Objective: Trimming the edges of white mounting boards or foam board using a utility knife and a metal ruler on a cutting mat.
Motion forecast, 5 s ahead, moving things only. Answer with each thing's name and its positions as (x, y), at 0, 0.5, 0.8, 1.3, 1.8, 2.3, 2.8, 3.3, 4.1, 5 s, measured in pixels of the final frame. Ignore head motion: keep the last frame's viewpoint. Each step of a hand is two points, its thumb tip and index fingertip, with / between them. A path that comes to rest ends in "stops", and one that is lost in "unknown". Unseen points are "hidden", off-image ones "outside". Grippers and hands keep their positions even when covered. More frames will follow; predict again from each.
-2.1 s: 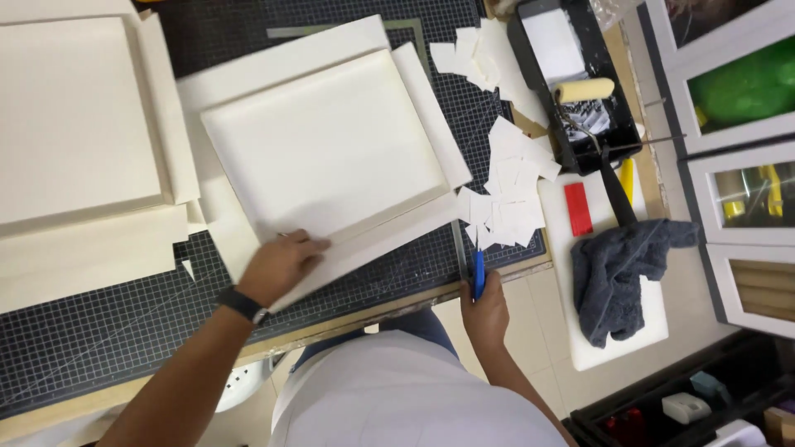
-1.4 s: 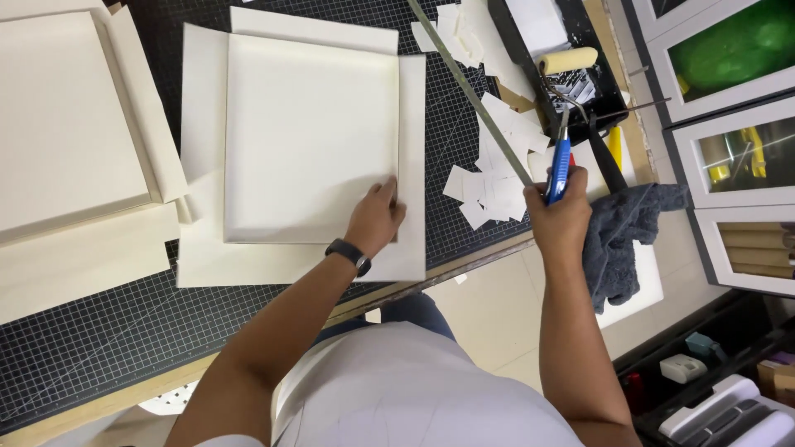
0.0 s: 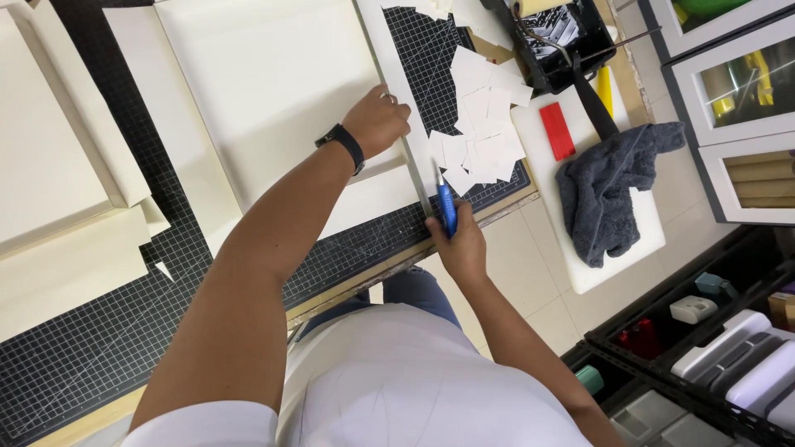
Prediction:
white paper-covered board tray: (276, 84) (279, 83) (280, 84) (280, 84) (279, 85) (279, 87) (279, 88) (279, 87) (284, 89) (303, 92)
blue utility knife: (445, 205) (426, 207) (428, 206) (434, 201) (426, 203) (426, 204) (425, 204) (422, 195) (436, 190) (455, 162)
L-shaped metal ruler: (375, 60) (377, 61) (377, 62) (377, 60) (375, 62) (376, 63) (375, 64) (377, 63) (388, 94) (379, 87)
left hand: (395, 129)/(395, 134) (390, 121)/(391, 141) (393, 124)/(395, 138) (391, 121)/(396, 139) (392, 120)/(394, 140) (394, 124)/(397, 138) (394, 123)/(395, 140) (393, 121)/(398, 137) (370, 137)/(384, 123) (278, 193)/(256, 168)
right hand: (424, 223)/(449, 210) (425, 223)/(429, 191) (425, 225)/(433, 191) (433, 222)/(441, 189) (433, 223)/(430, 189) (432, 223)/(428, 190) (432, 223)/(429, 190) (445, 237)/(426, 185) (417, 216)/(441, 204) (429, 200)/(431, 164)

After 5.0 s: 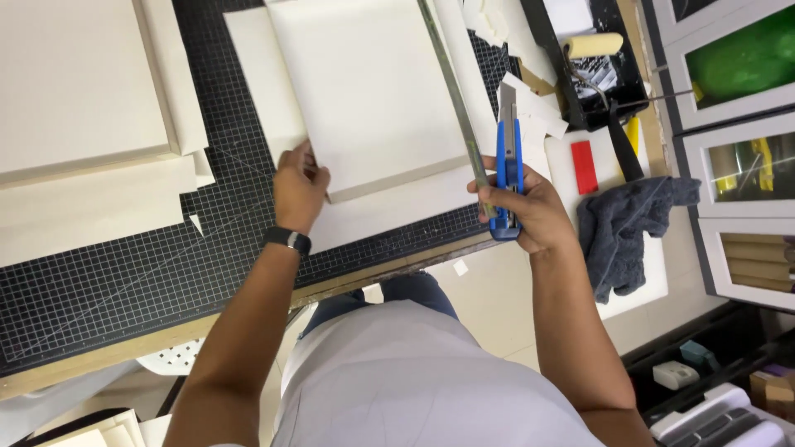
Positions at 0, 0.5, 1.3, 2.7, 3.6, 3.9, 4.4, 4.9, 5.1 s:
white paper-covered board tray: (366, 84) (418, 66) (418, 78) (419, 81) (420, 89) (422, 92) (418, 84) stops
blue utility knife: (507, 168) (415, 213) (405, 216) (390, 224) (390, 230) (411, 260) (395, 219) (388, 220) (404, 209)
L-shaped metal ruler: (452, 87) (360, 120) (349, 118) (350, 117) (353, 123) (355, 127) (345, 127) (338, 132) (352, 135)
left hand: (325, 172)/(309, 144) (371, 149)/(357, 125) (366, 173)/(348, 126) (372, 190)/(349, 131) (374, 188)/(347, 126) (374, 188)/(347, 127) (381, 263)/(373, 229) (354, 251)/(360, 233) (333, 215)/(349, 204)
right hand: (477, 197)/(482, 166) (394, 242)/(397, 212) (385, 244)/(400, 228) (394, 246)/(395, 208) (393, 252)/(393, 212) (417, 286)/(412, 244) (384, 246)/(397, 222) (365, 249)/(379, 216) (377, 245)/(377, 199)

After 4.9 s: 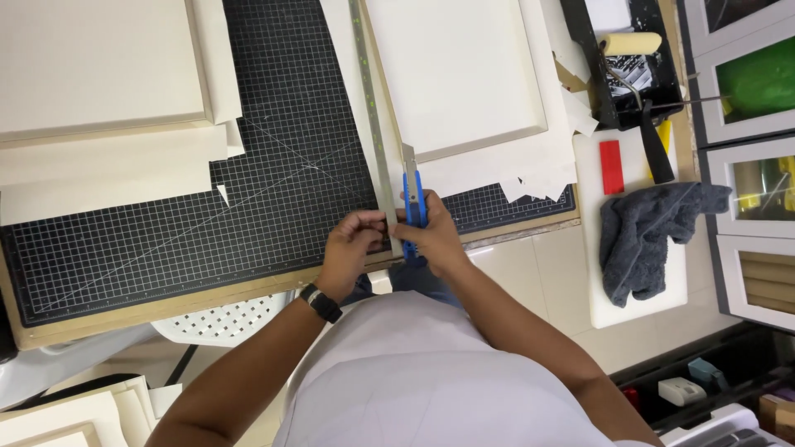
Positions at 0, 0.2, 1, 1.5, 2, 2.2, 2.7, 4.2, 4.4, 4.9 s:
white paper-covered board tray: (455, 60) (455, 60) (397, 78) (387, 75) (387, 62) (398, 59) (394, 56) (383, 65) stops
blue utility knife: (414, 202) (434, 189) (558, 205) (572, 186) (581, 181) (556, 188) (498, 199) (482, 212) (480, 212) (501, 209)
L-shaped metal ruler: (371, 109) (389, 111) (520, 101) (545, 90) (556, 87) (533, 85) (485, 182) (480, 176) (481, 182) (477, 195)
left hand: (376, 232)/(383, 214) (358, 194)/(375, 184) (441, 187)/(436, 184) (481, 123)/(487, 128) (476, 129)/(475, 137) (487, 114)/(481, 117) (460, 159)/(467, 158) (462, 168)/(461, 165) (466, 175)/(477, 165) (468, 182)/(472, 170)
right hand: (389, 228)/(404, 198) (405, 222)/(406, 178) (521, 233)/(531, 187) (541, 210)/(550, 173) (552, 203)/(560, 167) (530, 207)/(538, 172) (476, 218)/(495, 206) (473, 224)/(491, 216) (471, 223)/(487, 215) (480, 220)/(506, 211)

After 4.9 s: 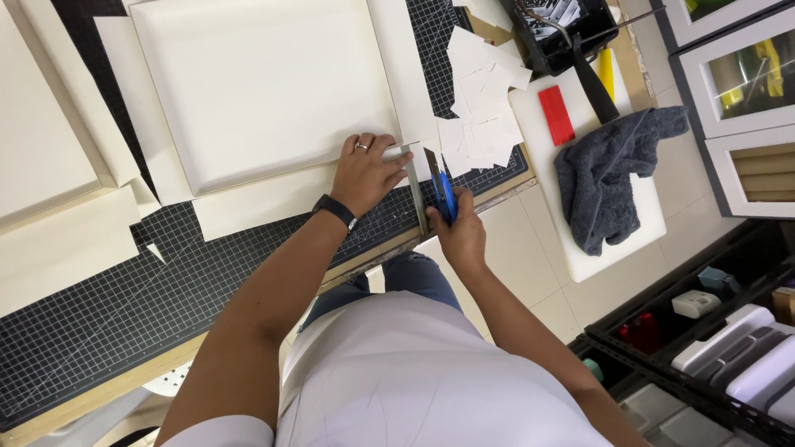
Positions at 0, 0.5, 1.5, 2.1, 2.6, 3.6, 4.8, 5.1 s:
blue utility knife: (443, 194) (426, 185) (443, 210) (479, 94) (427, 1) outside outside (441, 40)
L-shaped metal ruler: (415, 186) (414, 185) (414, 186) (411, 162) (411, 162) outside outside outside
left hand: (406, 173)/(407, 159) (407, 172)/(404, 162) (407, 167)/(406, 157) (396, 99)/(394, 92) outside outside outside outside
right hand: (425, 211)/(450, 194) (425, 207)/(429, 168) (438, 231)/(443, 190) (464, 121)/(480, 104) (411, 23)/(413, 2) outside (406, 16)/outside (419, 74)/(449, 27)

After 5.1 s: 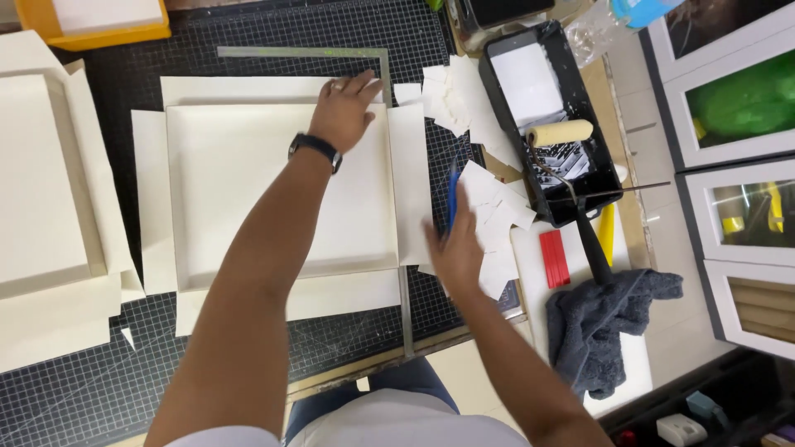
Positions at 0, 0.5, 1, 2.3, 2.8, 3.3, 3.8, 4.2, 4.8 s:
white paper-covered board tray: (281, 192) (288, 195) (315, 293) (180, 267) outside outside outside stops
blue utility knife: (452, 199) (472, 244) (492, 192) (502, 208) stops
left hand: (368, 116)/(381, 82) (342, 284)/(347, 281) (377, 372)/(374, 361) (89, 441)/(81, 406) outside outside outside outside outside
right hand: (426, 221)/(462, 186) (445, 280)/(483, 234) (484, 229)/(494, 198) (277, 173)/(277, 143) outside (25, 259)/outside (257, 407)/(232, 398) outside outside

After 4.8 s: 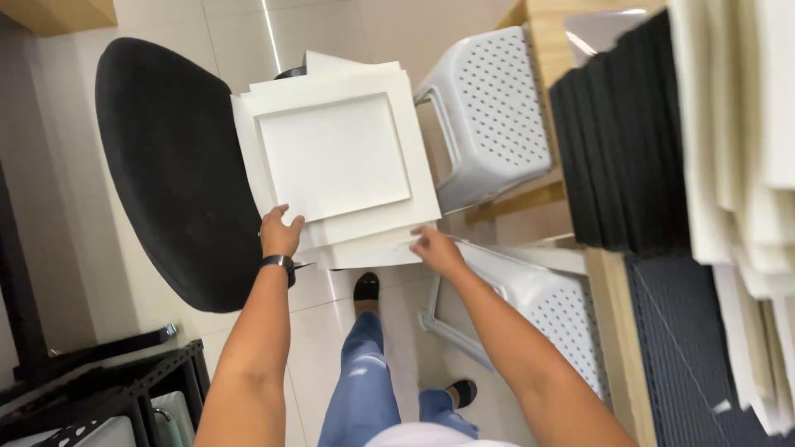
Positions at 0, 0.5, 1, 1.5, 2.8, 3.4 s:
white board tray on uncut paper: (333, 156) (344, 161) (369, 246) (502, 364) outside (679, 424)
left hand: (300, 217)/(286, 207) (277, 189)/(270, 178) (282, 286)/(274, 266) outside/(442, 445) outside outside
right hand: (413, 245)/(413, 232) (412, 184)/(414, 175) (453, 307)/(455, 292) outside outside outside

